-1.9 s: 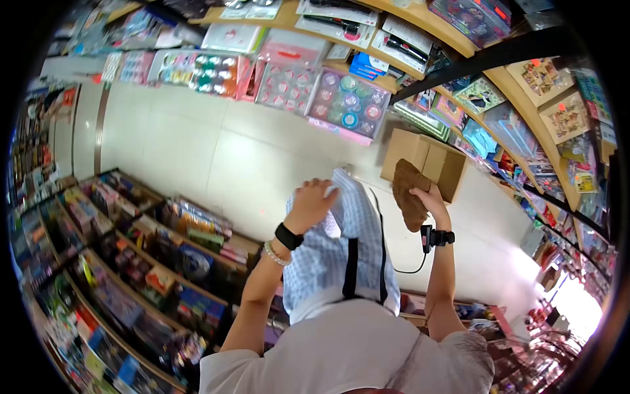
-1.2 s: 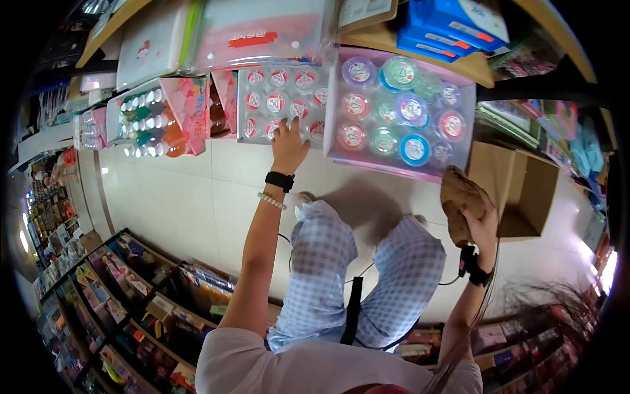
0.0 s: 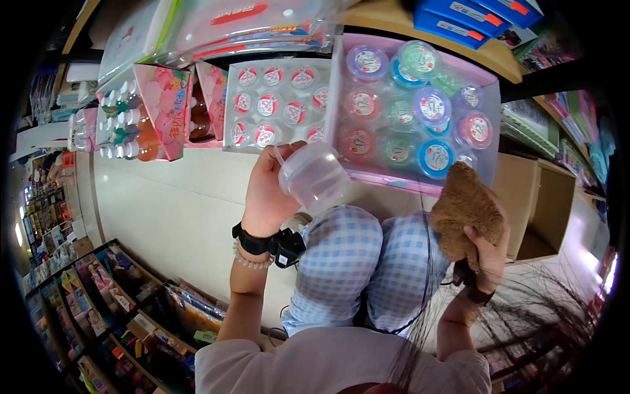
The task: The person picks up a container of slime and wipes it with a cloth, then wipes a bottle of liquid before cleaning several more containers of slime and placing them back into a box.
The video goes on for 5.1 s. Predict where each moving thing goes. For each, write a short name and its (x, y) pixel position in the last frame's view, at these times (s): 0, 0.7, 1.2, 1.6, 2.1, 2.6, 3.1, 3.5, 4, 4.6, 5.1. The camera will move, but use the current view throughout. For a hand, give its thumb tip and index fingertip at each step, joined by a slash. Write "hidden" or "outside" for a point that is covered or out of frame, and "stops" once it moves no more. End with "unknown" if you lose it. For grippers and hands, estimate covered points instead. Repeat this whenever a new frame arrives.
brown fuzzy cloth: (464, 212) (446, 239) (435, 250) (438, 263) (437, 266) (423, 263) (449, 276) (447, 295) (435, 262) (428, 277) (496, 284)
clear slime tub with red and white label: (314, 176) (429, 184) (411, 198) (405, 220) (399, 216) (389, 220) (423, 234) (414, 245) (424, 223) (428, 231) (365, 197)
left hand: (282, 148)/(299, 146) (423, 219)/(444, 163) (422, 236)/(417, 181) (415, 231)/(408, 197) (389, 201)/(389, 200) (382, 208)/(376, 194) (411, 246)/(421, 219) (413, 271)/(413, 197) (412, 267)/(419, 190) (413, 229)/(420, 224) (337, 196)/(350, 185)
right hand: (462, 227)/(479, 186) (468, 233)/(453, 204) (457, 250)/(436, 220) (466, 251)/(431, 230) (450, 268)/(425, 244) (399, 280)/(430, 245) (434, 283)/(458, 263) (428, 297)/(441, 279) (488, 225)/(492, 200) (447, 254)/(453, 222) (503, 258)/(505, 233)

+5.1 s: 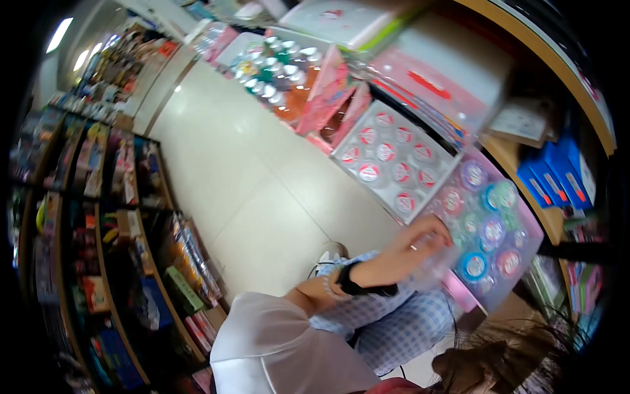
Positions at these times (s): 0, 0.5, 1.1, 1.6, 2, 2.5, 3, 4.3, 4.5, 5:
brown fuzzy cloth: (471, 366) outside (504, 279) (493, 292) (479, 301) (476, 319) (479, 314) (485, 315) (483, 312) (476, 303)
clear slime tub with red and white label: (433, 258) (420, 230) (502, 252) (483, 273) (494, 295) (486, 295) (487, 292) (493, 293) (494, 287) (485, 268)
left hand: (441, 244)/(446, 243) (427, 219)/(433, 208) (479, 238)/(496, 211) (482, 284)/(484, 250) (482, 304)/(499, 270) (467, 319)/(492, 292) (479, 306)/(493, 285) (485, 301)/(497, 281) (485, 301)/(506, 262) (478, 300)/(490, 234)
right hand: (486, 348)/(494, 334) (497, 393)/(508, 383) (476, 281)/(513, 260) (484, 297)/(508, 271) (466, 300)/(501, 268) (455, 307)/(489, 278) (454, 302)/(489, 281) (459, 302)/(497, 286) (459, 298)/(494, 277) (454, 296)/(489, 279)

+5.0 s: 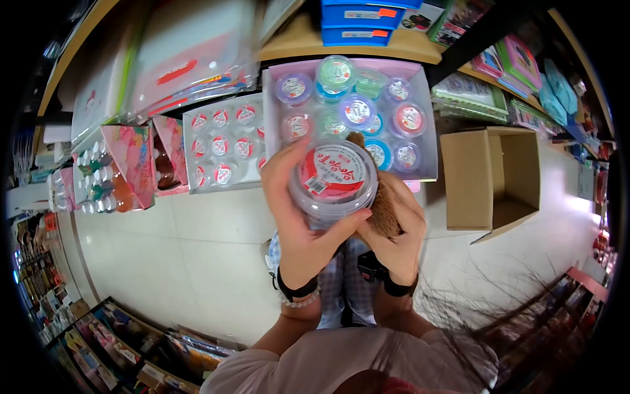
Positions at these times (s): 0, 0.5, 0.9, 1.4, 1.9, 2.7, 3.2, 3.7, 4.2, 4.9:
brown fuzzy cloth: (382, 207) (414, 218) (421, 160) (435, 178) (411, 206) (415, 212) (438, 193) (408, 230) (397, 258) (327, 246)
clear slime tub with red and white label: (333, 178) (351, 195) (387, 207) (376, 190) (366, 182) (369, 193) (388, 208) (382, 188) (387, 206) (357, 235)
left hand: (368, 210)/(293, 144) (373, 232)/(335, 148) (391, 250)/(361, 149) (381, 228)/(358, 145) (373, 218)/(364, 151) (374, 225)/(364, 154) (391, 251)/(375, 160) (386, 219)/(389, 174) (392, 237)/(381, 208) (322, 260)/(303, 234)
right hand: (349, 223)/(370, 172) (408, 206)/(404, 180) (436, 192)/(426, 169) (426, 190)/(434, 164) (413, 233)/(408, 211) (411, 253)/(402, 223) (435, 229)/(437, 190) (422, 196)/(416, 181) (429, 213)/(428, 187) (405, 217)/(396, 197)

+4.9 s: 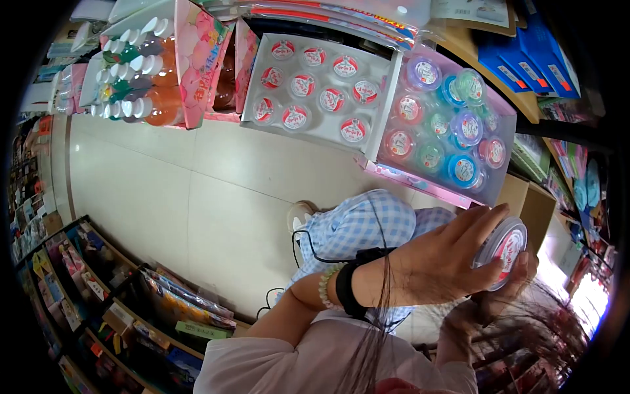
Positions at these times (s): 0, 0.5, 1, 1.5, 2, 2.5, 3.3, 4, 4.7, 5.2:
brown fuzzy cloth: (434, 245) (397, 223) (378, 196) (365, 204) (396, 203) (384, 198) (325, 164) (330, 154) (326, 151) (367, 175)
clear slime tub with red and white label: (500, 253) (343, 173) (324, 139) (323, 131) stops
left hand: (484, 268)/(504, 251) (334, 196)/(336, 172) (324, 156)/(310, 117) (325, 147)/(307, 111) (318, 145)/(318, 105) (316, 147)/(322, 107) (319, 144)/(324, 109) (317, 138)/(317, 111) (322, 107)/(330, 95) (336, 113)/(341, 83)
right hand: (525, 250)/(506, 227) (358, 182)/(374, 175) (350, 180)/(354, 160) (343, 202)/(339, 185) (369, 197)/(357, 183) (366, 189)/(356, 180) (320, 160)/(335, 129) (326, 146)/(337, 128) (319, 145)/(333, 122) (322, 146)/(336, 122)

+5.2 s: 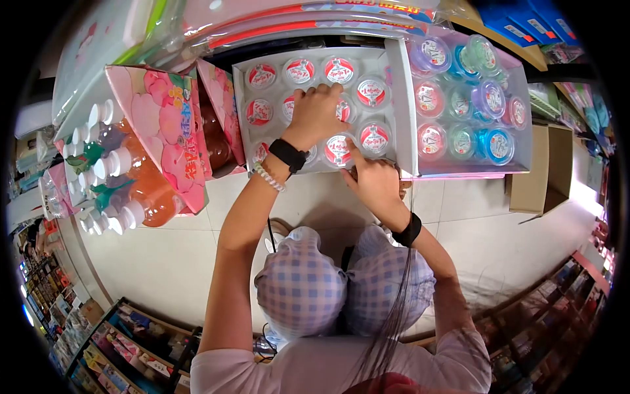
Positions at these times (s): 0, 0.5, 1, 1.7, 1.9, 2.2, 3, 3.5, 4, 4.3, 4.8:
brown fuzzy cloth: (404, 185) (402, 186) (399, 184) (397, 182) (398, 182) (367, 192) (352, 164) (534, 243) (340, 171) (332, 160) (348, 189)
clear slime tub with red and white label: (308, 153) hidden hidden (287, 144) (294, 145) (300, 147) (323, 167) stops
left hand: (347, 127)/(340, 91) (328, 161)/(335, 125) (327, 159)/(330, 122) (299, 152)/(285, 116) (305, 152)/(295, 117) (310, 154)/(301, 119) (329, 186)/(318, 142) (336, 185)/(314, 141) (340, 184)/(313, 147) stops
right hand: (346, 169)/(351, 138) (342, 164)/(352, 135) (336, 162)/(351, 127) (341, 163)/(348, 125) (339, 164)/(346, 126) (346, 173)/(360, 129) (364, 188)/(359, 168) (562, 273)/(566, 249) (343, 192)/(344, 170) (333, 193)/(325, 164) (347, 189)/(353, 158)

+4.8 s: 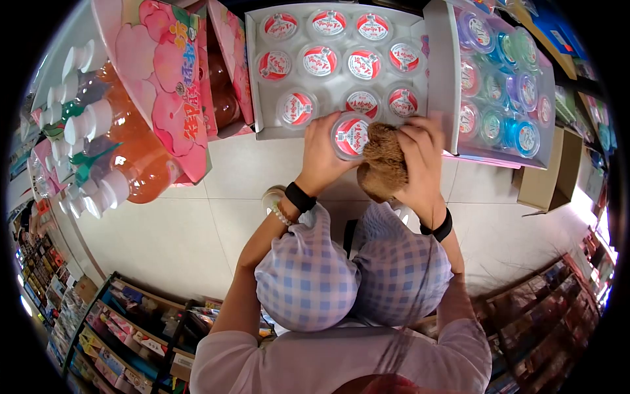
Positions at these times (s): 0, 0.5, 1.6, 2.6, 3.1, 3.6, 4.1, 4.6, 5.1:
brown fuzzy cloth: (383, 161) (379, 174) (387, 181) (372, 186) (401, 176) (363, 181) (378, 186) (372, 195) (381, 192)
clear slime tub with red and white label: (352, 136) (355, 138) (355, 147) (354, 147) (352, 139) (351, 127) (337, 133) (342, 135) (349, 142)
left hand: (361, 150)/(339, 111) (363, 151)/(344, 111) (362, 155)/(349, 120) (356, 155)/(346, 119) (361, 155)/(345, 112) (333, 126)/(333, 103) (348, 146)/(315, 115) (344, 143)/(329, 120) (317, 138)/(314, 98)
right hand: (379, 161)/(394, 126) (375, 172)/(372, 146) (380, 180)/(377, 156) (368, 193)/(360, 175) (399, 178)/(399, 153) (357, 184)/(356, 160) (381, 155)/(373, 140) (351, 145)/(356, 154) (363, 152)/(365, 147)

